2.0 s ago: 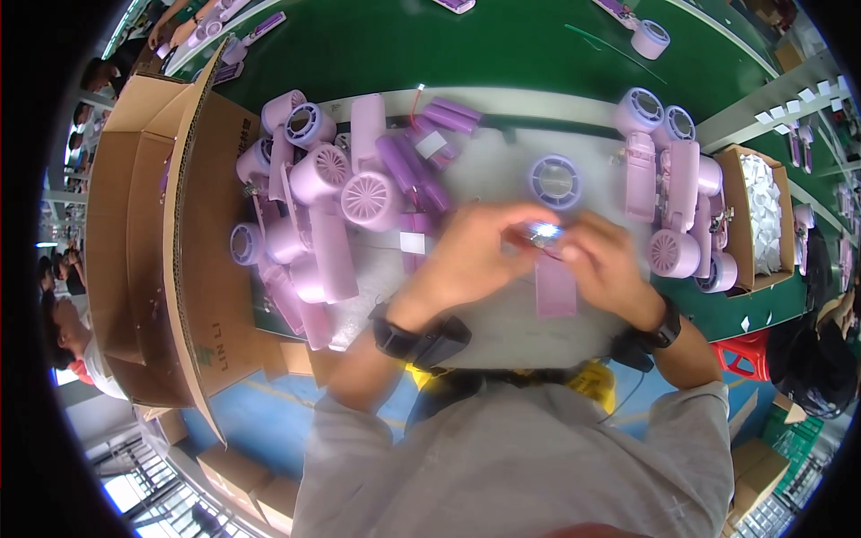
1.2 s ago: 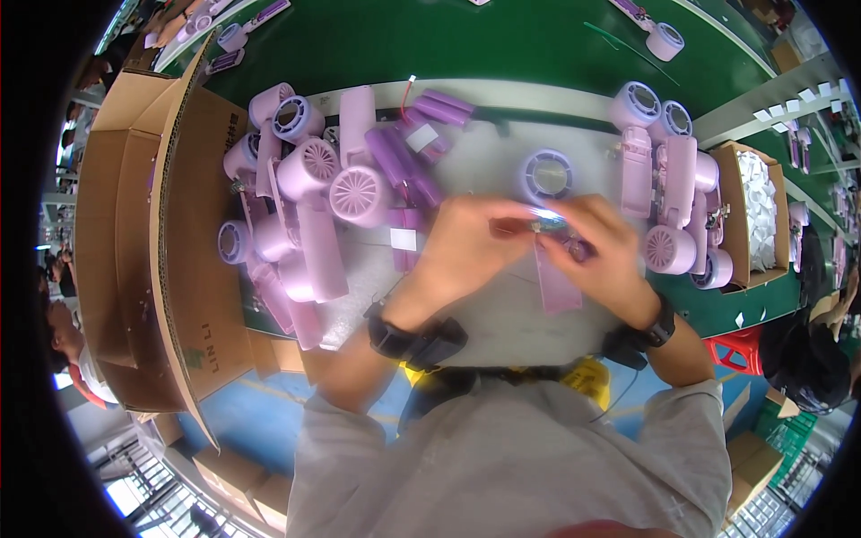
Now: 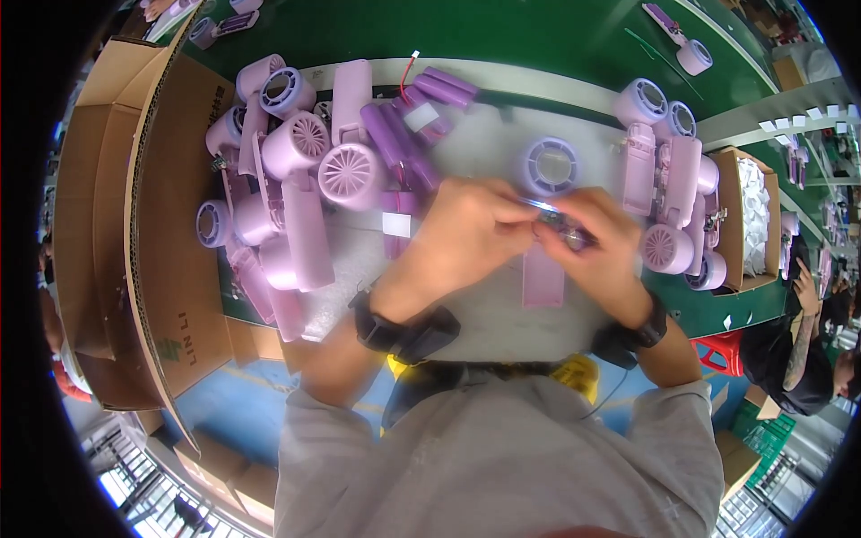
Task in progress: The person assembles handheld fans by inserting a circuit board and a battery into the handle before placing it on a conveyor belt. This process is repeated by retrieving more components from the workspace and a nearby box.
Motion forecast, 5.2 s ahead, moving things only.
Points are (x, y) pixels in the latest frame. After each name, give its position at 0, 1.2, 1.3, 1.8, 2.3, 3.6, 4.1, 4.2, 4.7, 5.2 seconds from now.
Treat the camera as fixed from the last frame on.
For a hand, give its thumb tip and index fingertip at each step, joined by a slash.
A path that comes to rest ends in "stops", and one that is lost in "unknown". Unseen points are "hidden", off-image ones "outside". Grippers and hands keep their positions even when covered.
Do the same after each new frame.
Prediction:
pink handheld fan with open handle: (546, 226) (550, 225) (550, 225) (550, 225) (545, 220) (538, 216) (527, 213) (526, 209) (528, 208) (535, 208)
purple battery pack: (577, 238) (588, 250) (588, 251) (589, 237) (588, 260) (578, 252) (569, 246) (573, 247) (573, 247) (572, 280)
left hand: (523, 227)/(539, 208) (525, 237)/(546, 209) (525, 235)/(546, 208) (521, 230)/(554, 219) (522, 228)/(555, 208) (520, 226)/(546, 207) (506, 220)/(535, 200) (504, 218)/(533, 198) (511, 219)/(537, 194) (522, 220)/(545, 193)
right hand: (541, 229)/(551, 199) (559, 237)/(564, 216) (558, 238)/(563, 218) (558, 230)/(564, 204) (583, 270)/(579, 232) (584, 254)/(590, 249) (576, 261)/(580, 246) (586, 264)/(588, 246) (624, 251)/(632, 225) (569, 274)/(559, 221)

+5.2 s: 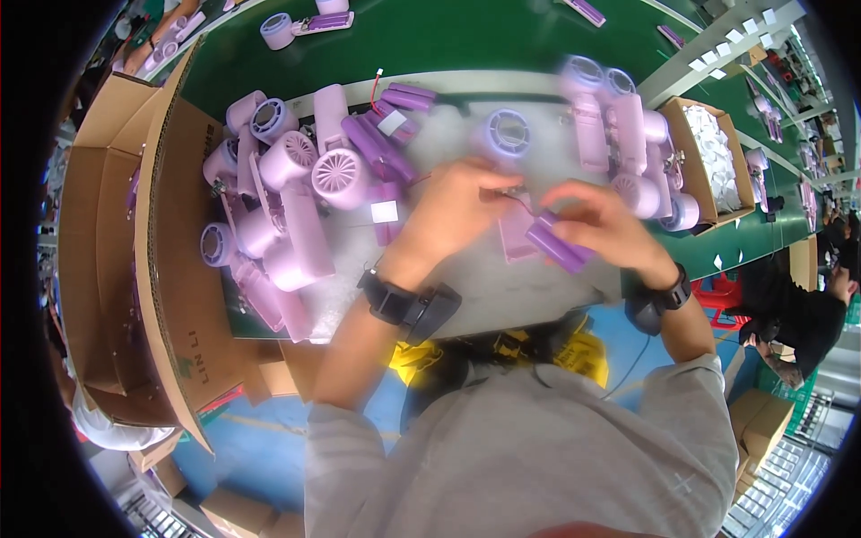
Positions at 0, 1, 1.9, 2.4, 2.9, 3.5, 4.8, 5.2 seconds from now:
pink handheld fan with open handle: (513, 191) (523, 195) (522, 193) (508, 191) (517, 192) (539, 19) stops
purple battery pack: (558, 242) (536, 239) (529, 231) (514, 228) (523, 230) (540, 34) stops
purple battery pack: (409, 97) (409, 97) (409, 97) (409, 97) (409, 97) (409, 97) (482, 168) (477, 170)
left hand: (503, 203)/(518, 175) (512, 200)/(523, 180) (508, 197)/(528, 176) (509, 226)/(520, 178) (510, 227)/(520, 180) (539, 165)/(511, 175) (490, 179)/(481, 149) (478, 179)/(466, 144)
right hand: (556, 241)/(536, 197) (544, 277)/(525, 202) (539, 261)/(534, 220) (525, 262)/(514, 185) (531, 264)/(516, 205) (474, 102)/(471, 68) (487, 188)/(487, 187) (474, 197)/(468, 193)

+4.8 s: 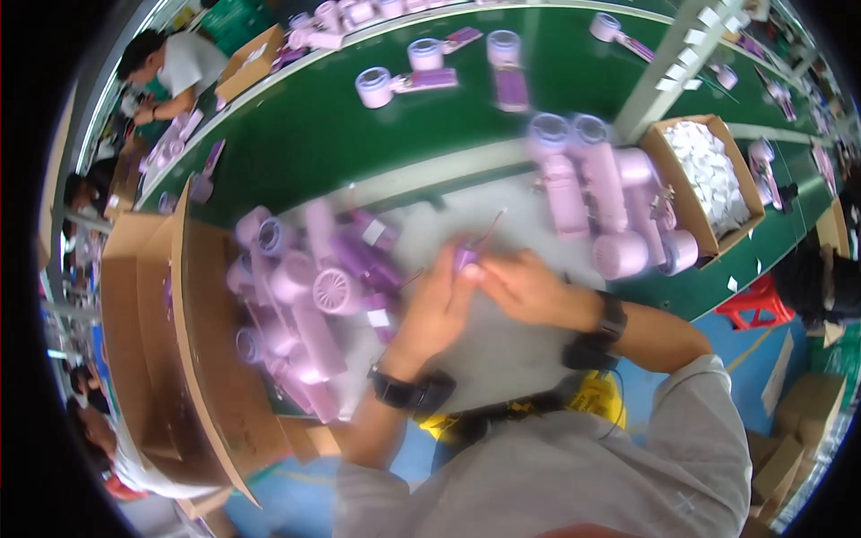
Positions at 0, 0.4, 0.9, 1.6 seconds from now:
purple battery pack: (464, 261) (461, 263) (443, 265) (456, 261)
left hand: (477, 266)/(469, 234) (464, 270)/(454, 232) (433, 275)/(440, 230) (450, 265)/(452, 233)
right hand: (478, 271)/(481, 268) (466, 284)/(462, 278) (454, 283)/(454, 285) (472, 279)/(475, 277)

